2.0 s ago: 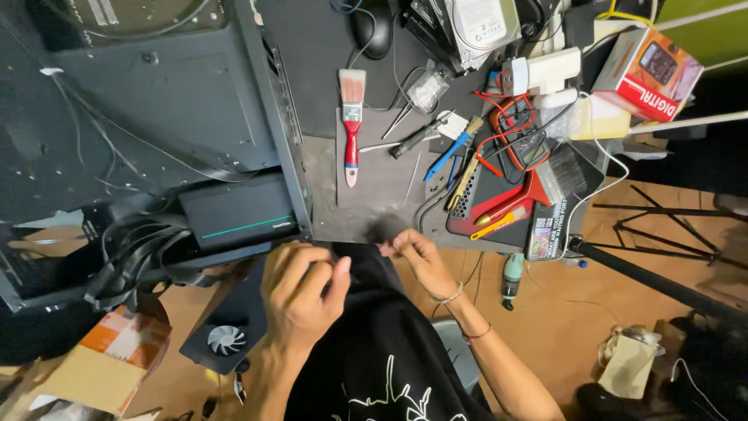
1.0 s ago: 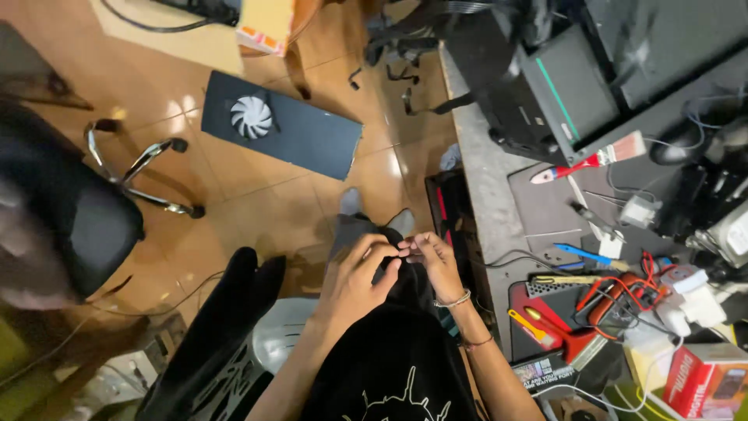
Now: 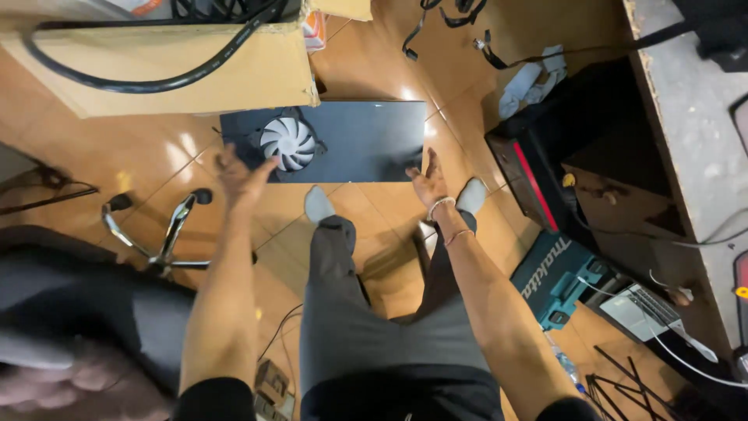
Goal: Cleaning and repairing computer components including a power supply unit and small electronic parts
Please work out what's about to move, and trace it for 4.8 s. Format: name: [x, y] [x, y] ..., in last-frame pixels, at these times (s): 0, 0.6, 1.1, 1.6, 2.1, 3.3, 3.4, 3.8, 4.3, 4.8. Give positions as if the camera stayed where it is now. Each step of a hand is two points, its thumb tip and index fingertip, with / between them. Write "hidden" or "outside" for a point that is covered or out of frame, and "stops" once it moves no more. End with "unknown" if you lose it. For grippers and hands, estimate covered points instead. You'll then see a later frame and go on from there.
black computer tower with white fan on top: [325, 141] [340, 134] [420, 61] [426, 56] [433, 85] outside outside outside outside outside
left hand: [277, 163]/[229, 152] [295, 163]/[255, 165] [412, 152]/[386, 146] [391, 153]/[356, 110] [409, 184]/[377, 151] [383, 85]/[356, 56] [387, 76]/[365, 55] [370, 59]/[352, 17] [367, 41]/outside [420, 204]/[418, 207]
right hand: [410, 168]/[430, 150] [422, 143]/[446, 140] [454, 100]/[466, 58] [393, 153]/[450, 92] [411, 181]/[460, 140] [395, 61]/[422, 51] [391, 56]/[419, 45] [372, 33]/[398, 28] [391, 42]/[396, 39] [420, 190]/[418, 183]

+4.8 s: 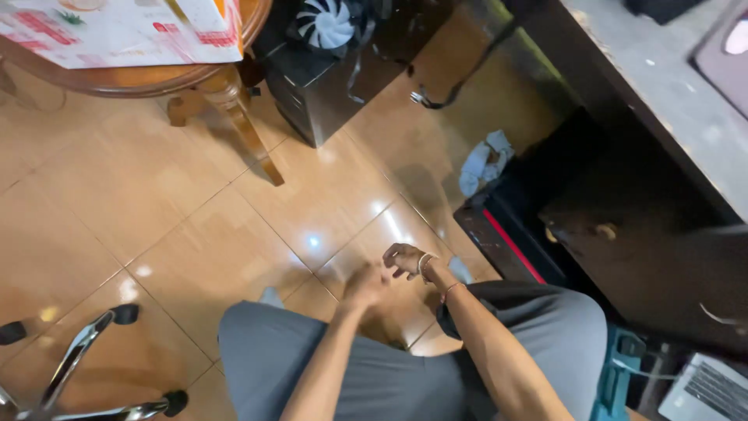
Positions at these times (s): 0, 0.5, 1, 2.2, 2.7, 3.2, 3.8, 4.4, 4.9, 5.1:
left hand: [388, 278]/[387, 284] [431, 386]/[423, 384] [391, 327]/[386, 337] outside unknown
right hand: [387, 265]/[384, 258] [406, 282]/[404, 278] [417, 229]/[416, 228] outside outside outside outside outside outside outside

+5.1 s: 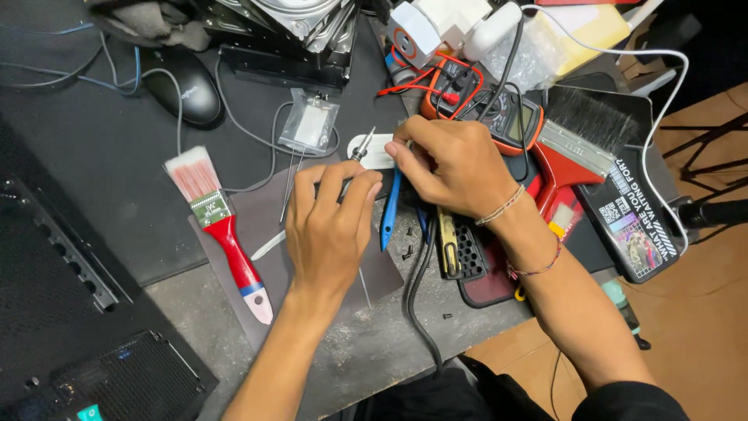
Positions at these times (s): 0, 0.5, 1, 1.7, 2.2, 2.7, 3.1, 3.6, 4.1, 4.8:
small clear plastic bag with barcode label: [310, 123] [310, 123] [310, 123] [310, 123] [310, 123] [322, 122] [294, 108] [369, 138] [350, 141] [373, 133]
left hand: [372, 180]/[375, 180] [336, 167]/[339, 153] [315, 161]/[303, 145] [361, 179]/[349, 166] [358, 219]/[306, 159] [319, 166]/[310, 136] [263, 122]/[269, 123] [328, 138]/[333, 127] [292, 129]/[299, 114] [359, 173]/[362, 168]
right hand: [394, 145]/[400, 150] [396, 145]/[399, 149] [395, 145]/[394, 151] [368, 180]/[359, 179] [379, 169]/[371, 164] [377, 176]/[366, 172] [369, 175]/[366, 171] [373, 161]/[369, 108] [381, 151]/[379, 152] [386, 143]/[392, 173]

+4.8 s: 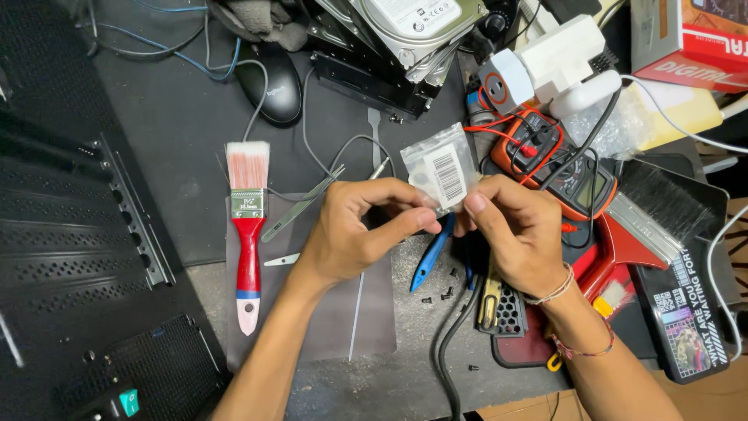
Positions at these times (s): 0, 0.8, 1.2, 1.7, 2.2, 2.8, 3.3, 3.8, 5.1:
small clear plastic bag with barcode label: [442, 171] [450, 137] [450, 137] hidden hidden hidden hidden hidden hidden
left hand: [433, 216]/[435, 211] [379, 172]/[366, 161] [377, 243]/[376, 242] unknown
right hand: [464, 190]/[460, 220] [466, 175]/[485, 138] [462, 213]/[463, 205] outside unknown

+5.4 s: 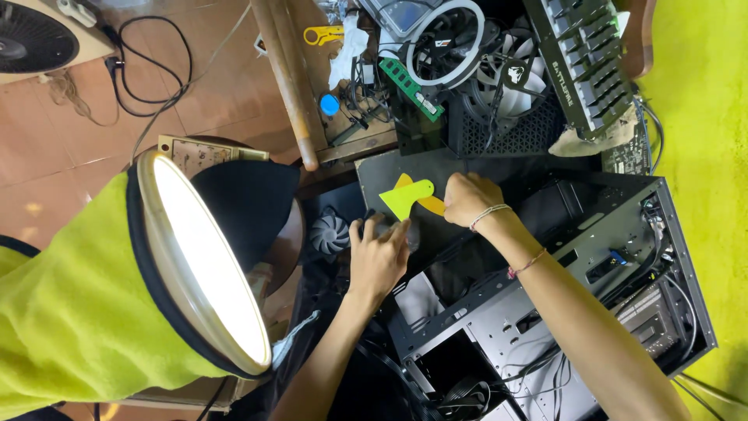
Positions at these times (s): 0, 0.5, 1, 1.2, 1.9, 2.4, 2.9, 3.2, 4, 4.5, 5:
small black screws: hidden hidden hidden hidden hidden hidden hidden [352, 142] [334, 184] [344, 159] [336, 191]
tangle of thin black cables: [366, 103] [366, 103] [366, 103] [366, 103] [359, 82] stops
left hand: [402, 240]/[407, 224] [361, 158]/[339, 134] [349, 144]/[332, 130] [345, 148]/[336, 130] [340, 183]/[334, 161] [330, 176]/[332, 166] [323, 132]/[353, 111] [331, 115]/[366, 97] [323, 157]/[352, 145] [331, 128]/[360, 115] [324, 164]/[354, 153]
right hand: [450, 208]/[449, 207] [389, 156]/[381, 143] [385, 140]/[384, 132] [392, 141]/[389, 134] [326, 122]/[322, 106] [327, 123]/[333, 121] [342, 142]/[337, 136] [366, 136]/[352, 135] [342, 115]/[346, 118] [362, 126]/[353, 130] [356, 123]/[359, 121]

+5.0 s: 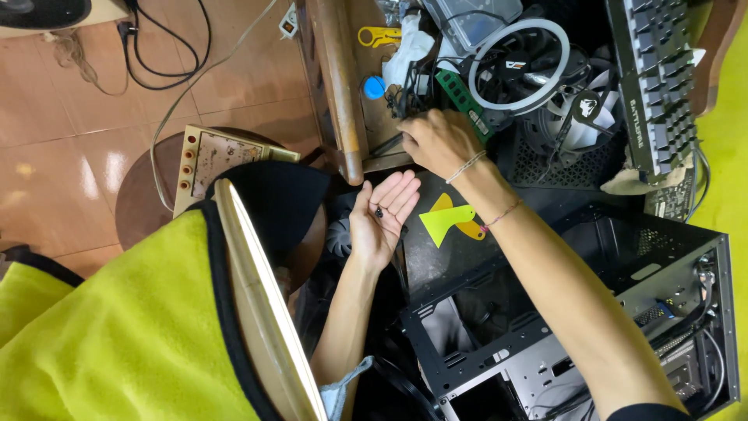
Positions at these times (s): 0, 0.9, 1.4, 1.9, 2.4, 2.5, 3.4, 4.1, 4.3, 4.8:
small black screws: [379, 212] [378, 212] [393, 164] [385, 186] [384, 184] [384, 183] [389, 185] [386, 174] [387, 179] [394, 174]
left hand: [369, 181]/[402, 173] [371, 180]/[404, 173] [382, 131]/[411, 119] [378, 155]/[411, 146] [375, 152]/[409, 144] [375, 151]/[408, 143] [376, 153]/[406, 144] [375, 145]/[404, 136] [375, 150]/[405, 139] [385, 141]/[417, 130]
right hand: [406, 140]/[408, 137] [401, 128]/[405, 131] [405, 148]/[397, 137] [396, 103]/[399, 104] [392, 102]/[396, 103] [393, 98]/[397, 100] [375, 106]/[375, 97] [386, 114]/[387, 100] [380, 113]/[392, 108] [439, 137]/[438, 133]

